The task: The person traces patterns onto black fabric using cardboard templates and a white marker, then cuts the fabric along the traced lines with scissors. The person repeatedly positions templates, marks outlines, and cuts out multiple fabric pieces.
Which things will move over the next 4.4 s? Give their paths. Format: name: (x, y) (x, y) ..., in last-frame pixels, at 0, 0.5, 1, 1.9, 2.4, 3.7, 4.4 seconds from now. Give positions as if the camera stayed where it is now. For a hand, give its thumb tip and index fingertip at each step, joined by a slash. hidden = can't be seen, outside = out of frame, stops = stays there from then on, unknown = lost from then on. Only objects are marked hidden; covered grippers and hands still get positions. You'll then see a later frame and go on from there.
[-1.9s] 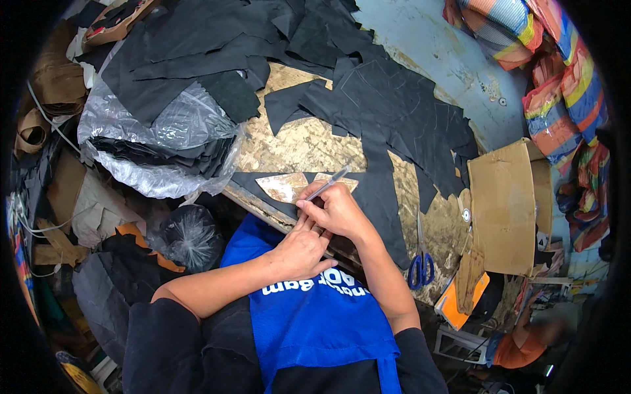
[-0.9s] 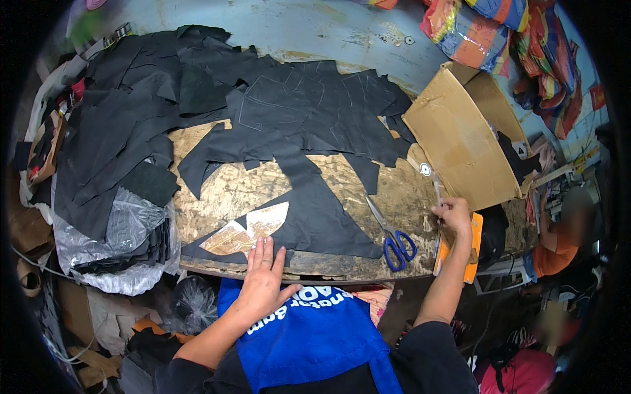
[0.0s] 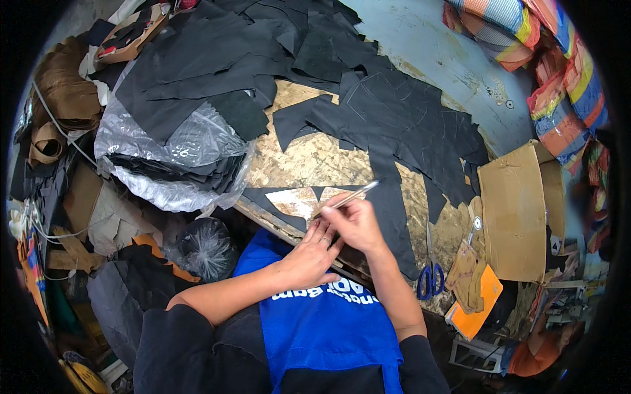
thin pen with black end: (347, 199) (327, 199) (285, 181) (340, 173) (457, 215) hidden hidden
stack of brown cardboard templates: (466, 277) (466, 277) (466, 277) (466, 277) (466, 277) (461, 267) (455, 238)
right hand: (327, 210)/(327, 207) (308, 217)/(312, 216) (272, 197)/(279, 197) (315, 178)/(318, 177) (437, 218)/(437, 222) (466, 248)/(472, 255) (473, 262)/(477, 267)

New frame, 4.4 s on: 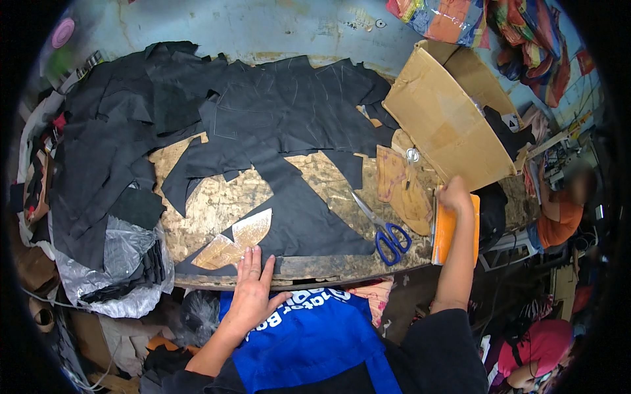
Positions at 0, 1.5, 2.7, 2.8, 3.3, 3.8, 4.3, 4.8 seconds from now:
clear marker pen with translucent cap: (408, 172) (408, 172) (274, 212) (267, 215) (250, 228) (211, 231) (253, 198) (236, 229)
left hand: (290, 296)/(270, 257) (286, 292)/(269, 253) (294, 292)/(283, 254) (292, 292)/(285, 259) (289, 286)/(288, 261) (292, 290)/(289, 268) (294, 290)/(286, 258) (295, 291)/(281, 263)
right hand: (433, 192)/(442, 193) (417, 233)/(427, 218) (257, 224)/(256, 222) (242, 245)/(244, 239) (231, 258)/(231, 252) (195, 257)/(200, 254) (226, 222)/(229, 221) (218, 259)/(224, 255)

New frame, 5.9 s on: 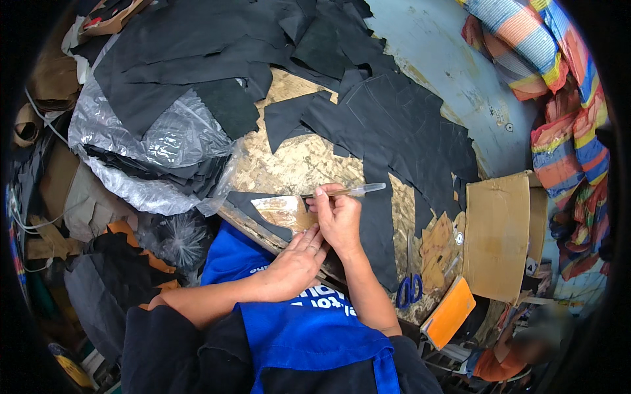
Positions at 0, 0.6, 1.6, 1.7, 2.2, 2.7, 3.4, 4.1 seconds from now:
clear marker pen with translucent cap: (346, 192) (356, 194) (329, 243) (329, 253) (332, 248) (349, 237) (387, 211) (390, 222)
wing-shaped cardboard template: (299, 212) (299, 212) (299, 212) (299, 212) (299, 212) (299, 212) (299, 223) (289, 231)
black fabric piece with traced outlines: (377, 211) (377, 211) (377, 211) (377, 211) (377, 211) (377, 211) (377, 211) (366, 224)
left hand: (318, 280)/(326, 241) (317, 279)/(325, 236) (322, 217)/(326, 191) (319, 215)/(326, 189) (316, 212)/(325, 188) (316, 213)/(325, 190) (310, 246)/(321, 215) (289, 242)/(288, 221)
right hand: (314, 190)/(314, 191) (328, 191)/(327, 191) (320, 234)/(326, 233) (316, 242)/(320, 240) (303, 244)/(306, 240) (328, 233)/(327, 236) (363, 200)/(356, 202) (368, 214)/(361, 213)

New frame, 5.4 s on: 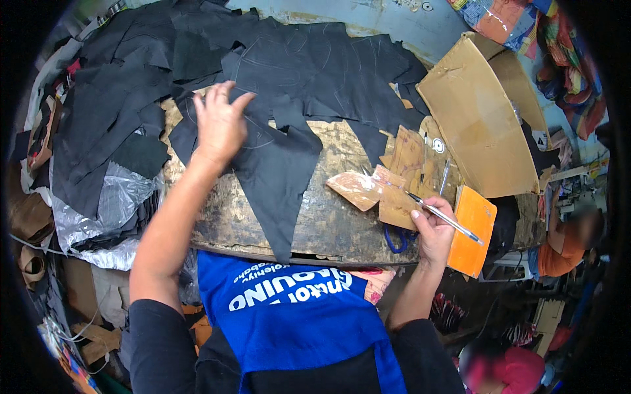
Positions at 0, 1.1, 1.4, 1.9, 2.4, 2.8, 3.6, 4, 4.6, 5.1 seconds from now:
clear marker pen with translucent cap: (442, 216) (370, 201) (371, 221) (363, 205) (403, 185) (268, 186) (283, 155) (293, 155) (336, 168) (365, 201)
wing-shaped cardboard template: (380, 192) (288, 201) (279, 200) (277, 194) stops
black fabric piece with traced outlines: (271, 163) (303, 163) (306, 165) (302, 159) (285, 153) stops
left hand: (247, 122)/(248, 102) (300, 270)/(294, 232) (309, 253)/(296, 210) (313, 249)/(292, 203) (317, 248)/(294, 202) (313, 244)/(300, 207) (321, 245)/(299, 204) (320, 245)/(298, 201) (318, 245)/(298, 201) (314, 240)/(296, 201)
right hand: (413, 215)/(427, 200) (329, 202)/(334, 186) (348, 185)/(349, 179) (333, 183)/(338, 180) (371, 166)/(363, 158) (238, 204)/(242, 201) (262, 164)/(266, 164) (269, 161)/(274, 162) (310, 172)/(315, 174) (339, 195)/(341, 198)

